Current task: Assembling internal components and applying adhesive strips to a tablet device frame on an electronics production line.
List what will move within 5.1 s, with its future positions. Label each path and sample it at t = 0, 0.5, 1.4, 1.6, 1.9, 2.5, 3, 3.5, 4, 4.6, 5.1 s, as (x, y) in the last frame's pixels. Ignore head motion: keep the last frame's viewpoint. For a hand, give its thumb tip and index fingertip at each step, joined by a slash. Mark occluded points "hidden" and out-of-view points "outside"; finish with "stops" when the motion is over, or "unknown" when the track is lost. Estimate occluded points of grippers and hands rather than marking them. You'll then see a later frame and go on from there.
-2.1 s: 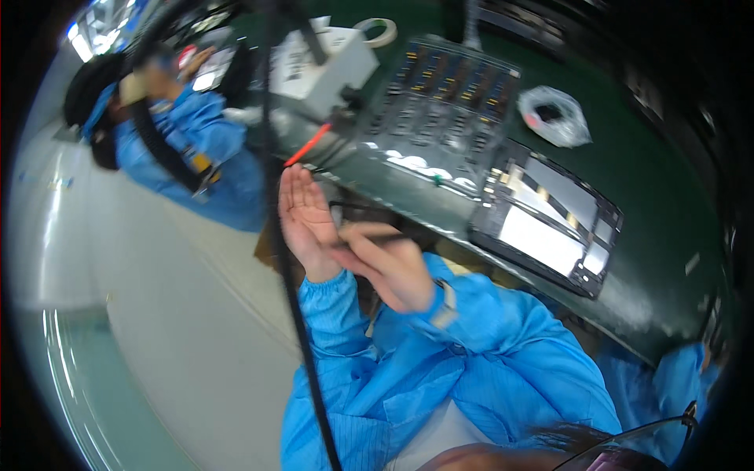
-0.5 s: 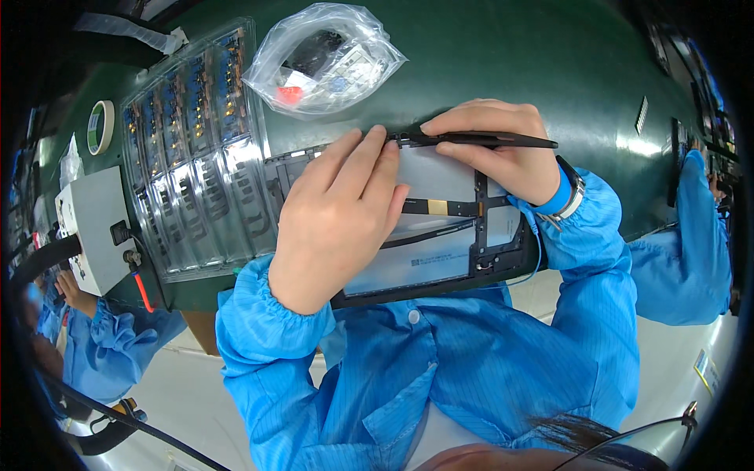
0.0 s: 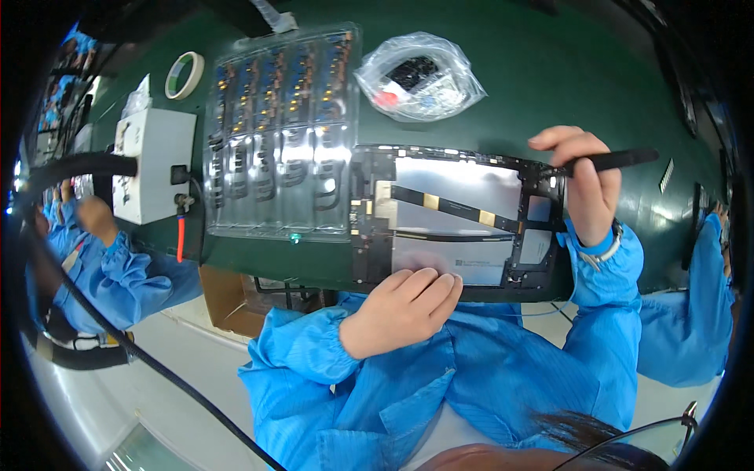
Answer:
black tweezers: (607, 161) (645, 312) (472, 252) (411, 247) (429, 214) (436, 267) (419, 317) (413, 296) (450, 298) (468, 297) (450, 319)
open tablet frame with silver panels: (454, 220) (460, 199) stops
thin black flex cable: hidden hidden hidden (226, 129) (228, 128) (393, 244) (383, 296) (351, 267) (391, 271) (391, 264) (374, 281)
left hand: (439, 302)/(455, 279) (302, 143)/(302, 124) (181, 143)/(177, 124) (206, 116)/(205, 97) (229, 159)/(219, 138) (376, 258)/(380, 247) (356, 299)/(362, 296) (233, 309)/(228, 306) (345, 264)/(331, 250) (378, 262)/(366, 253) (353, 269)/(347, 262)
right hand: (572, 164)/(550, 159) (616, 266)/(621, 266) (421, 267)/(391, 261) (376, 267)/(347, 259) (383, 228)/(352, 228) (394, 261)/(392, 238) (394, 303)/(380, 287) (391, 303)/(360, 287) (410, 306)/(389, 280) (397, 278)/(393, 269) (393, 289)/(384, 281)

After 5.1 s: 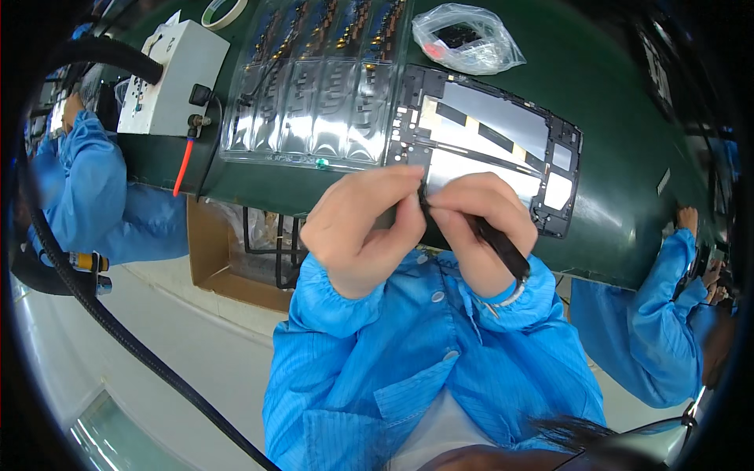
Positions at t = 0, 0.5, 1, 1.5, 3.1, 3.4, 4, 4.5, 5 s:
black tweezers: (500, 245) (637, 191) (520, 147) (603, 153) (586, 149) (584, 146) (518, 128) (503, 153) (559, 158)
open tablet frame with silver panels: (485, 148) (485, 148) (485, 148) (485, 148) (485, 148) (485, 148) (484, 161) (479, 179) (643, 241)
thin black flex cable: (423, 200) (481, 145) (515, 113) (548, 112) (548, 118) (549, 118) hidden hidden hidden
left hand: (398, 190)/(401, 174) (311, 176)/(321, 165) (452, 140)/(490, 106) (460, 129)/(511, 98) (482, 123)/(523, 127) (499, 132)/(529, 130) (461, 254)/(480, 240) (463, 245)/(469, 227) (578, 277)/(638, 266)
right hand: (438, 214)/(438, 197) (591, 160)/(593, 149) (519, 124)/(520, 114) (582, 141)/(578, 113) (571, 149)/(590, 128) (570, 146)/(587, 126) (529, 126)/(513, 97) (521, 153)/(512, 122) (663, 183)/(672, 144)

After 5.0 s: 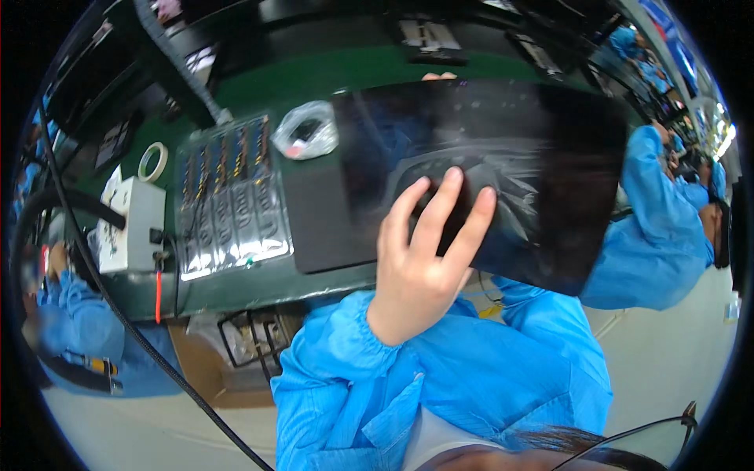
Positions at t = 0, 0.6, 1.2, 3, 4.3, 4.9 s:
black tweezers: (407, 174) (461, 136) (405, 181) hidden (490, 200) (362, 104)
open tablet frame with silver panels: (483, 179) (411, 181) (367, 211) (285, 59) (260, 58) (260, 58)
open tablet frame with silver panels: hidden hidden hidden (128, 95) (386, 204) (378, 210)
left hand: (455, 244)/(483, 198) (448, 249)/(442, 212) (339, 308)/(332, 285) (151, 83)/(137, 93) (341, 243)/(301, 210) (334, 176)/(317, 143)
right hand: (480, 127)/(468, 95) (430, 140)/(412, 103) (417, 179)/(394, 146) (338, 63)/(347, 42) (468, 203)/(467, 185) (337, 113)/(330, 114)

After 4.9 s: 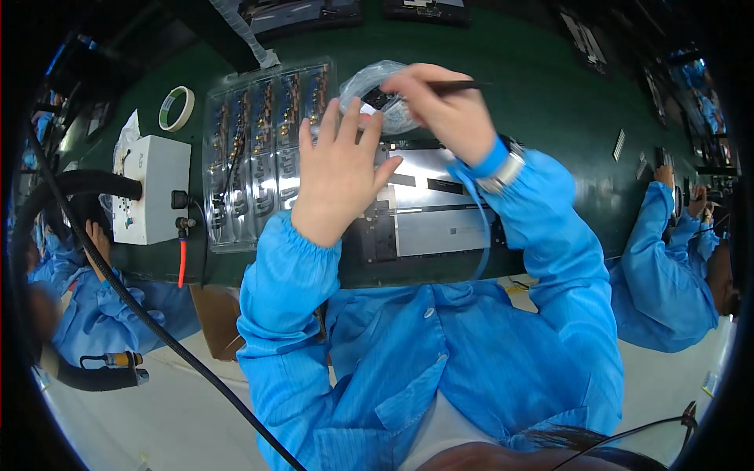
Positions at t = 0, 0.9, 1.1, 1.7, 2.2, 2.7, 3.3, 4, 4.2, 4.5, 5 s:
black tweezers: (442, 87) (411, 92) (426, 81) (458, 166) (473, 242) (399, 284) (175, 354) (524, 215) (501, 130) (494, 136) (493, 151)
tiny black adhesive pad: hidden hidden hidden (397, 188) (364, 247) (315, 295) hidden hidden hidden hidden hidden
left hand: (392, 159)/(377, 118) (403, 160)/(391, 133) (396, 151)/(388, 126) (394, 188)/(394, 167) (359, 257)/(362, 229) (313, 295)/(317, 273) (182, 363)/(172, 350) (372, 254)/(384, 220) (442, 174)/(446, 145) (437, 173)/(442, 144) (442, 188)/(446, 146)
right hand: (411, 93)/(399, 90) (390, 105)/(387, 95) (398, 93)/(395, 87) (467, 160)/(428, 154) (429, 266)/(406, 217) (360, 303)/(343, 269) (166, 348)/(169, 353) (489, 213)/(479, 201) (475, 136)/(470, 129) (468, 144)/(463, 135) (466, 156)/(460, 143)

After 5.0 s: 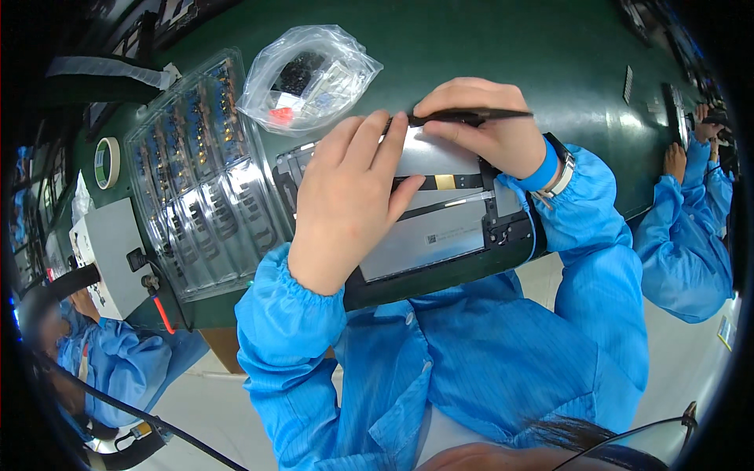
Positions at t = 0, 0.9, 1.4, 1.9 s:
black tweezers: (471, 115) (511, 97) (649, 256) (585, 264)
left hand: (408, 178)/(402, 121) (397, 292)/(396, 239) (162, 174)/(159, 159) (157, 168)/(149, 155)
right hand: (434, 128)/(422, 112) (472, 111)/(458, 93) (611, 255)/(595, 249) (543, 268)/(526, 268)

